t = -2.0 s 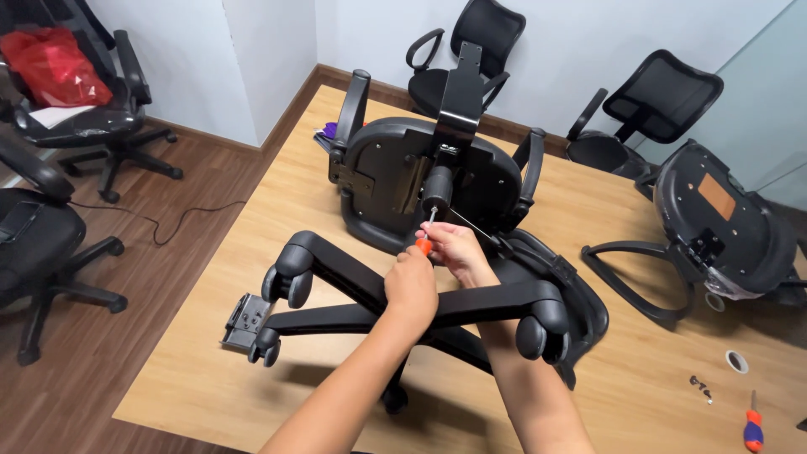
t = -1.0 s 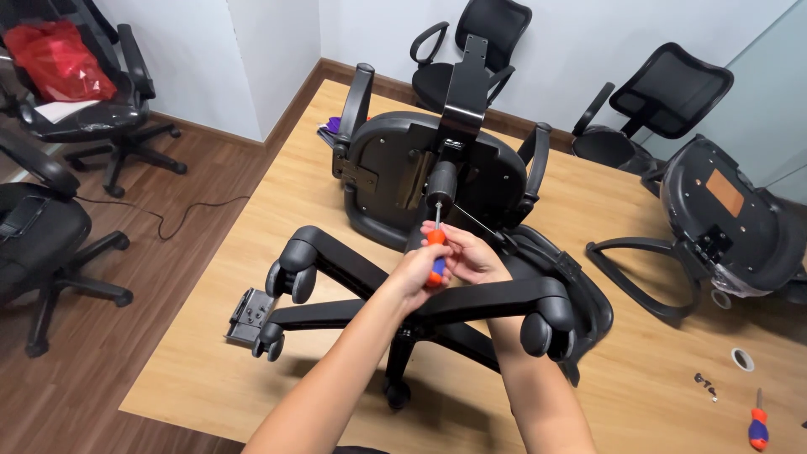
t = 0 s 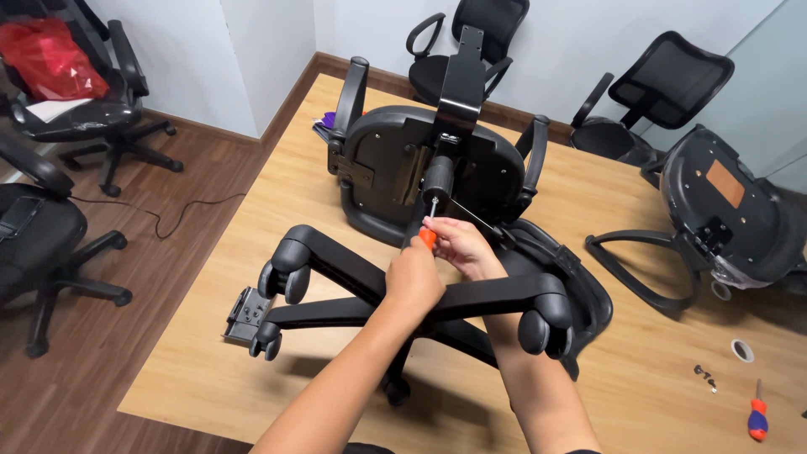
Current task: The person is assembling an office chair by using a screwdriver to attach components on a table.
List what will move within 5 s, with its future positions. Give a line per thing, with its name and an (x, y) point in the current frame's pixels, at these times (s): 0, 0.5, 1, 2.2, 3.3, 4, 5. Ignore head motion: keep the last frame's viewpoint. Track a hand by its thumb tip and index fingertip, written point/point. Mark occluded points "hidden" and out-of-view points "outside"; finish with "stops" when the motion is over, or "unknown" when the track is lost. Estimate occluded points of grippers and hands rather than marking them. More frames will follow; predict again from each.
orange and blue screwdriver: (427, 237) (432, 246) (425, 256) (474, 245) (672, 341) outside (518, 437)
small silver screw: (435, 199) (434, 197) (433, 205) (504, 443) (504, 443) hidden (507, 431)
left hand: (436, 270)/(420, 252) (437, 221)/(415, 213) (440, 206)/(429, 204) (490, 253)/(481, 249) (714, 367)/(696, 333) outside outside/(525, 430)
right hand: (430, 220)/(425, 221) (439, 216)/(429, 216) (430, 222)/(424, 225) (502, 230)/(492, 223) (594, 387)/(588, 382) outside (507, 437)/(510, 431)

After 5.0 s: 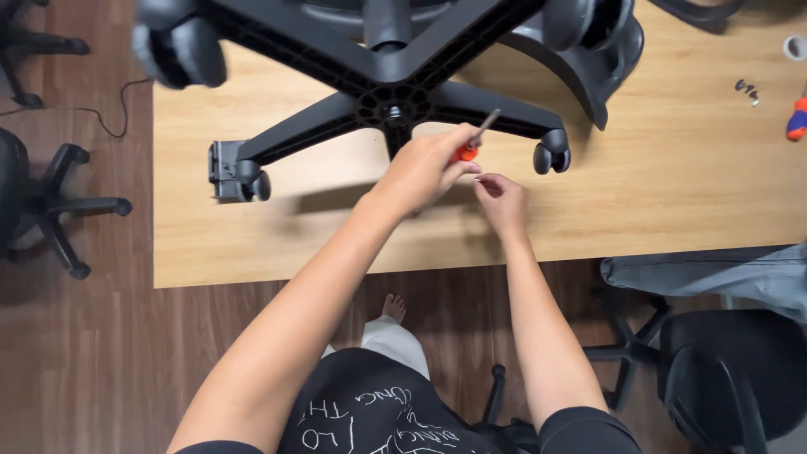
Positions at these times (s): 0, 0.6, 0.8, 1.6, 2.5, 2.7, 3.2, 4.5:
orange and blue screwdriver: (468, 151) (124, 215) (21, 212) outside outside outside outside outside
small silver screw: (478, 179) (250, 179) (194, 175) hidden hidden hidden hidden hidden
left hand: (477, 168)/(474, 142) (186, 203)/(180, 180) (102, 198)/(93, 179) (58, 140)/(51, 123) outside outside outside outside
right hand: (477, 182)/(480, 177) (242, 182)/(247, 176) (186, 181)/(192, 175) (216, 162)/(216, 163) (81, 102)/(58, 99) outside outside outside

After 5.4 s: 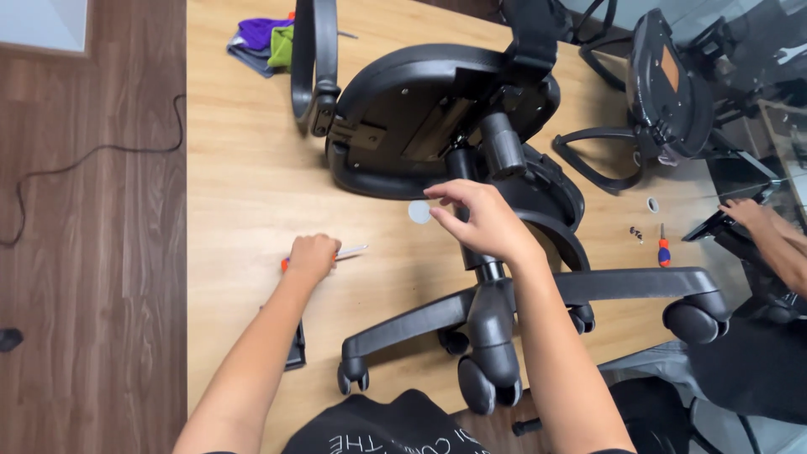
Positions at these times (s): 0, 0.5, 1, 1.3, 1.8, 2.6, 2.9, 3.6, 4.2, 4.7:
orange and blue screwdriver: (318, 259) (321, 253) (404, 240) stops
black cylindrical tension knob: (502, 144) (502, 144) (519, 136) (519, 141) (517, 139) (512, 151) (507, 141) (512, 138) (519, 151) (517, 154)
left hand: (333, 261)/(332, 256) (331, 263)/(332, 250) (519, 120)/(526, 96) (513, 97)/(523, 43) (505, 105)/(503, 69) (474, 86)/(493, 62) (472, 87)/(491, 62) stops
right hand: (432, 212)/(428, 193) (551, 135)/(572, 134) (513, 122)/(494, 129) (510, 126)/(495, 133) (508, 131)/(493, 139) (491, 145)/(487, 149) (485, 156)/(506, 149) (490, 150)/(494, 155) (511, 131)/(490, 143) (522, 134)/(490, 149)

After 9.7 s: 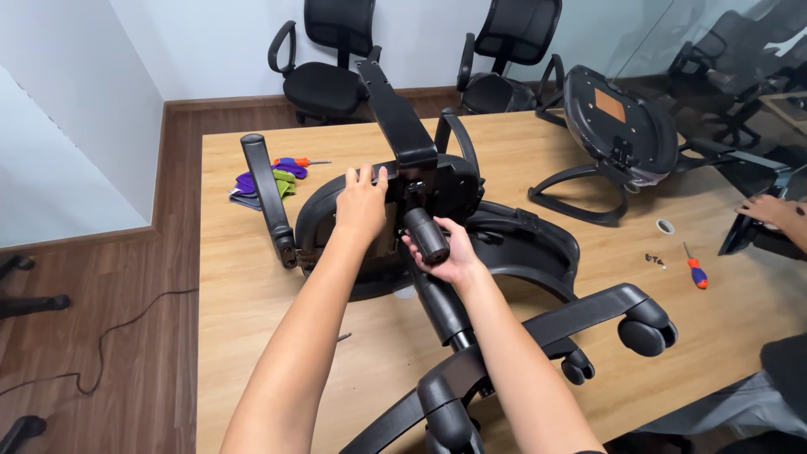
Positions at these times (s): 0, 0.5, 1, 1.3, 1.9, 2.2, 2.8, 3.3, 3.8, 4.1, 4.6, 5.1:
left hand: (374, 202)/(382, 168) (376, 201)/(383, 167) (389, 200)/(391, 194) (392, 208)/(391, 199) (394, 208)/(389, 198) (400, 215)/(396, 224) (415, 211)/(415, 227) (412, 214)/(414, 229) stops
right hand: (437, 216)/(409, 229) (416, 224)/(424, 221) (419, 219)/(412, 231) (423, 212)/(410, 225) (412, 223)/(419, 225) (424, 214)/(406, 231) (425, 224)/(412, 235) (427, 225)/(419, 229) (422, 229)/(419, 233) (429, 224)/(415, 235) stops

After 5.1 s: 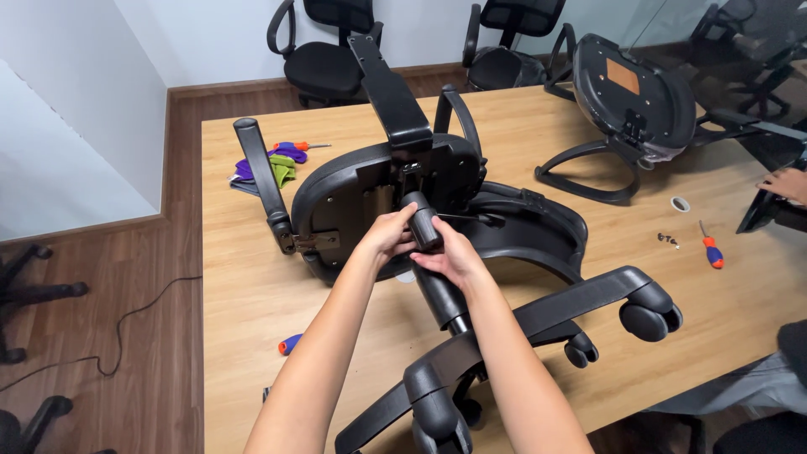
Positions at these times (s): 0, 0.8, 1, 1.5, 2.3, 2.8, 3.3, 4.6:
right hand: (438, 217)/(422, 229) (411, 235)/(437, 225) (442, 214)/(425, 225) (440, 216)/(421, 231) (419, 229)/(435, 221) (419, 227)/(432, 218) (420, 224)/(428, 220) (425, 222)/(427, 223)

